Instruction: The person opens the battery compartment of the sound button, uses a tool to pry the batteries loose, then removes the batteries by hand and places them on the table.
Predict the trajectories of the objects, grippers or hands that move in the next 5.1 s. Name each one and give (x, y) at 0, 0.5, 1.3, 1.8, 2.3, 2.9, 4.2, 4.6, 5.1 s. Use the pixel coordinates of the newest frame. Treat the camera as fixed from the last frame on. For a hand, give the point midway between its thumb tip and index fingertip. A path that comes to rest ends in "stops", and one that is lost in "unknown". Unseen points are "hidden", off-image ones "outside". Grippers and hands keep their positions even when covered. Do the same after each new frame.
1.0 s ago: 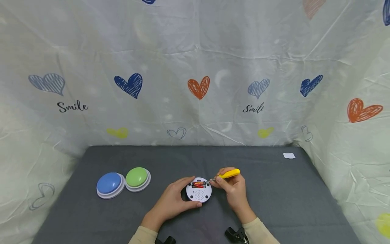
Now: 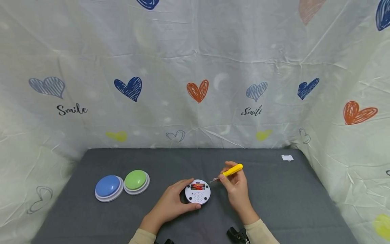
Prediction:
yellow screwdriver: (227, 174) (230, 169) (243, 186) stops
left hand: (187, 189) (186, 189) (183, 186) (180, 184) (181, 184) (185, 187) stops
right hand: (210, 167) (217, 161) (227, 177) (222, 175) (190, 184) (189, 187) (191, 194) (191, 193) (189, 196)

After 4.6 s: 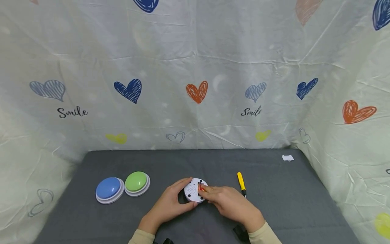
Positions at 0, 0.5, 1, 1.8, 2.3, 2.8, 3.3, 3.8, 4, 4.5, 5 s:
red and black battery: (203, 188) (203, 190) (210, 184) (272, 162) (290, 164) stops
right hand: (192, 194) (190, 197) (196, 189) (256, 162) (273, 163) (272, 163) (272, 164) (272, 164) (271, 163) (273, 159) (227, 161)

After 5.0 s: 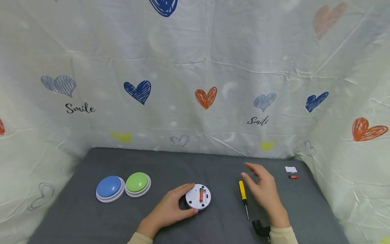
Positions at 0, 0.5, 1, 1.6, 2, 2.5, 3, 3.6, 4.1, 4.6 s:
red and black battery: (201, 195) (201, 195) (201, 195) (202, 196) (202, 196) (203, 196) (205, 195) (211, 189) (239, 177) (275, 175)
right hand: (231, 167) (190, 187) (188, 194) (189, 194) (189, 194) (190, 192) (192, 192) (198, 186) (223, 175) (257, 171)

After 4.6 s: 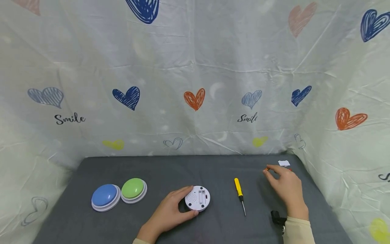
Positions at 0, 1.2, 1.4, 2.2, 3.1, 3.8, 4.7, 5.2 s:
sound button with white base: hidden (197, 200) (197, 200) (197, 199) (197, 198) (197, 197) (207, 178) (219, 165)
red and black battery: (268, 169) (289, 177) (289, 177) hidden (290, 177) stops
right hand: (251, 168) (273, 174) (273, 174) (246, 159) (189, 193) (187, 197) (199, 176) (212, 163)

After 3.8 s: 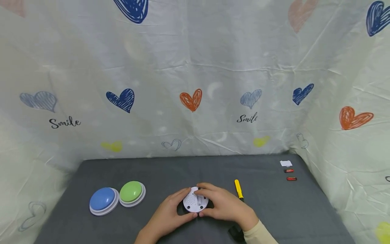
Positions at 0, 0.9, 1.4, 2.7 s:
sound button with white base: (196, 200) (206, 179) (219, 166) (221, 166)
left hand: (184, 198) (195, 176) (207, 163) (207, 165)
right hand: (185, 200) (198, 178) (211, 164) (214, 162)

